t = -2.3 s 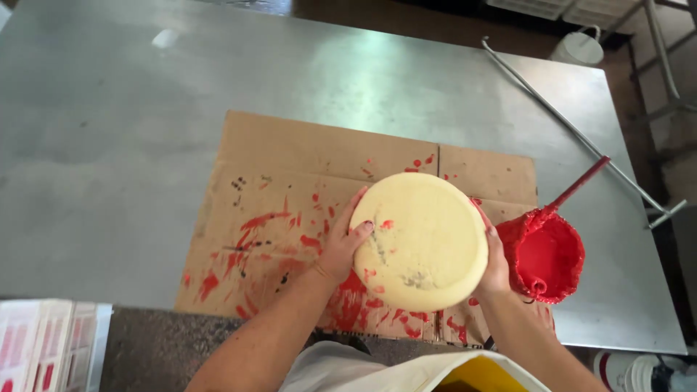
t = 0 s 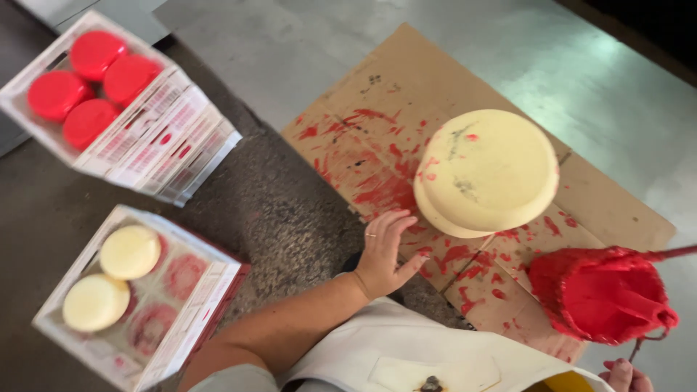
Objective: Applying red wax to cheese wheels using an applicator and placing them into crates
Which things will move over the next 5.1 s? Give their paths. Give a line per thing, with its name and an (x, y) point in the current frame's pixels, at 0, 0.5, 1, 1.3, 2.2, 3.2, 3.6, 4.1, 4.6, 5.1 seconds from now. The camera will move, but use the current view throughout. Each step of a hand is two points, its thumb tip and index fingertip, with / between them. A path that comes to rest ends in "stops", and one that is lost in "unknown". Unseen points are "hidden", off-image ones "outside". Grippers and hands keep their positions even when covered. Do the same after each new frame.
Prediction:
small red wax roller: (643, 310) (664, 324) (644, 309) (635, 310) (628, 287) (648, 313) (652, 308) (574, 173) (557, 174) (560, 223)
left hand: (423, 255)/(415, 221) (425, 252)/(418, 216) (426, 250)/(421, 214) (424, 246)/(421, 211) (454, 226)/(473, 178) (456, 224)/(475, 179) (455, 223)/(473, 177) (427, 217)/(442, 175) (386, 202)/(395, 168) (409, 200)/(459, 160)
right hand: (628, 359)/(610, 366) (646, 381)/(626, 377) (638, 368)/(613, 374) (630, 364)/(607, 373) (617, 342)/(605, 343) (620, 368)/(615, 370) (629, 364)/(616, 364) (587, 250)/(582, 237) (575, 245)/(566, 240) (556, 294)/(544, 285)

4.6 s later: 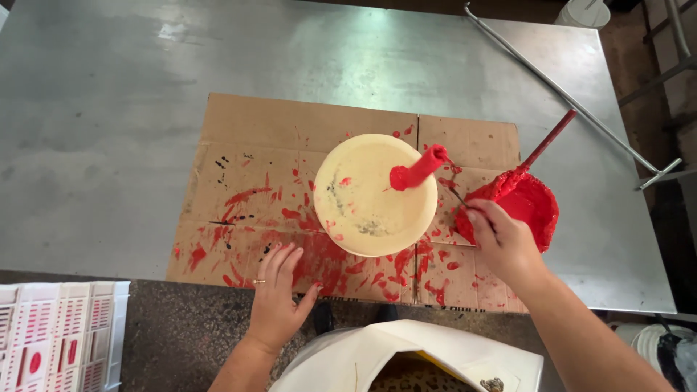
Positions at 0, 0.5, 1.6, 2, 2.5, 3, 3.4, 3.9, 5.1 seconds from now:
pale yellow cheese wheel: (375, 195) (373, 194) (354, 193) (357, 195) (360, 195) (370, 194) (369, 189) (374, 187) (376, 183)
small red wax roller: (425, 167) (453, 196) (411, 228) (424, 170) (417, 153) (419, 168) (422, 207) (432, 182) (433, 182)
left hand: (317, 285)/(302, 251) (333, 259)/(348, 203) (314, 238)/(315, 191) (317, 236)/(319, 192) (321, 241)/(325, 193) (338, 244)/(336, 190) (337, 244)/(334, 191) (357, 245)/(344, 194) (335, 237)/(350, 191)
right hand: (476, 215)/(467, 211) (490, 256)/(477, 252) (434, 266)/(423, 275) (440, 209)/(436, 228) (441, 192)/(428, 202) (440, 214)/(428, 212) (440, 249)/(425, 259) (453, 228)/(437, 231) (444, 228)/(426, 231)

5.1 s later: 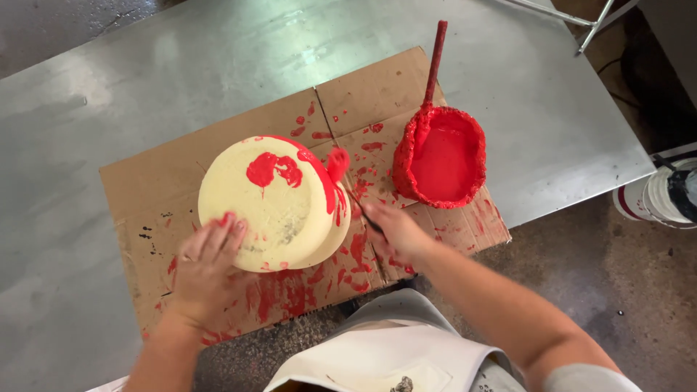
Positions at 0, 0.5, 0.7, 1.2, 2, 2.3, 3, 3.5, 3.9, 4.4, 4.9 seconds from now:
small red wax roller: (338, 164) (350, 178) (310, 140) (312, 152) (337, 204) (310, 143) (345, 195) (329, 146) (315, 152) (295, 153) (336, 178)
left hand: (259, 272)/(243, 226) (301, 264)/(263, 220) (295, 270)/(257, 231) (293, 270)/(253, 233) (308, 264)/(260, 229) (298, 269)/(260, 227) (280, 270)/(267, 220) (326, 253)/(280, 207) (321, 258)/(275, 222) (320, 252)/(275, 219) (320, 255)/(269, 220)
right hand: (369, 208)/(355, 216) (377, 216)/(369, 234) (348, 174)/(353, 191) (353, 186)/(343, 196) (384, 243)/(380, 227) (352, 181)/(343, 191) (371, 238)/(374, 256) (360, 185)/(355, 202) (355, 187)/(350, 194) (345, 185)/(345, 172) (377, 222)/(370, 218)

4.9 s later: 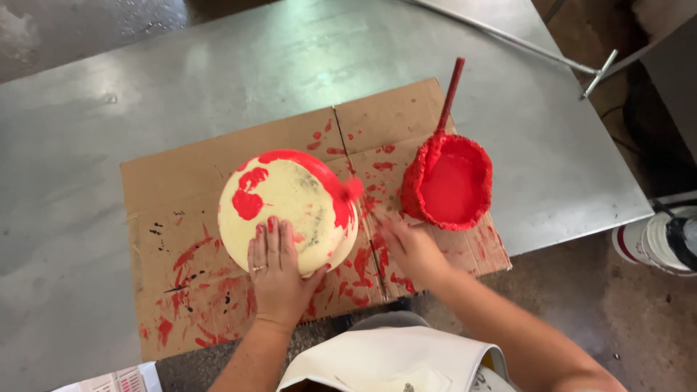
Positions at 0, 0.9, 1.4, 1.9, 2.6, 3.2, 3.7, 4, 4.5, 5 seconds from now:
small red wax roller: (351, 191) (362, 190) (328, 165) (313, 156) (331, 188) (361, 215) (359, 222) (346, 183) (326, 169) (343, 196)
left hand: (328, 262)/(284, 223) (314, 270)/(300, 222) (308, 272)/(280, 240) (325, 263)/(293, 224) (320, 269)/(285, 236) (316, 270)/(284, 239) (288, 271)/(281, 238) (287, 271)/(275, 234) (303, 268)/(286, 235) (295, 268)/(279, 237)
right hand: (385, 235)/(379, 231) (384, 236)/(377, 238) (357, 206)/(350, 215) (359, 193)/(359, 181) (376, 226)/(370, 209) (373, 267)/(369, 274) (373, 278)/(368, 270) (372, 230)/(378, 216) (387, 218)/(371, 182) (425, 228)/(392, 198)

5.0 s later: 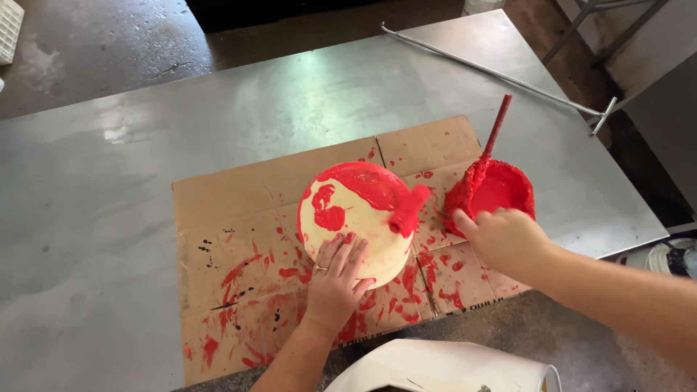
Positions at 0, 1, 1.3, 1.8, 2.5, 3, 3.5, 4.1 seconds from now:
small red wax roller: (411, 209) (414, 193) (416, 214) (422, 232) (413, 192) (393, 193) (350, 176) (354, 166)
left hand: (371, 275)/(365, 243) (398, 264)/(386, 227) (402, 264)/(383, 231) (404, 264)/(395, 241) (336, 320)/(333, 297) (290, 325)/(282, 301) (297, 312)/(292, 286) (299, 315)/(295, 289)
right hand: (493, 237)/(459, 211) (438, 234)/(426, 227) (444, 252)/(435, 241) (461, 269)/(452, 252) (463, 214)/(452, 219) (439, 208)/(443, 216) (412, 198)/(383, 179) (446, 209)/(412, 192)

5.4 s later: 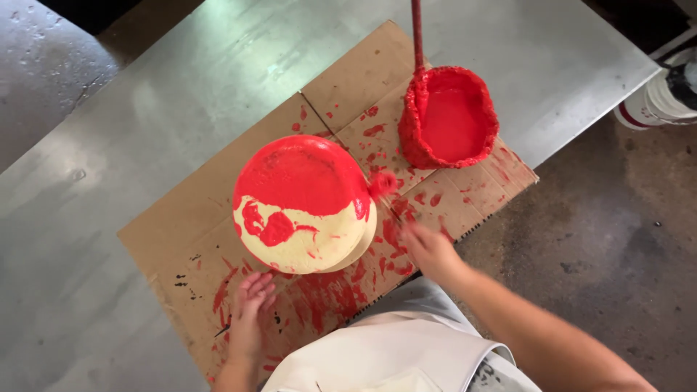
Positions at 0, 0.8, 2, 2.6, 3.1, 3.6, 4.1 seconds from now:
pale yellow cheese wheel: (302, 204) (310, 188) (315, 199) stops
small red wax roller: (382, 184) (394, 175) (389, 201) (361, 166) (316, 215) (281, 200) (260, 178)
left hand: (261, 294)/(260, 274) (348, 225)/(365, 213) (330, 284)/(312, 270) (282, 329)/(266, 313) (275, 346)/(263, 330) (277, 335)/(262, 320) (285, 328)/(273, 315)
right hand: (404, 234)/(399, 243) (423, 218)/(412, 219) (440, 231)/(432, 217) (430, 191)/(408, 175) (373, 201)/(370, 194) (341, 192)/(326, 181) (310, 172)/(304, 162)

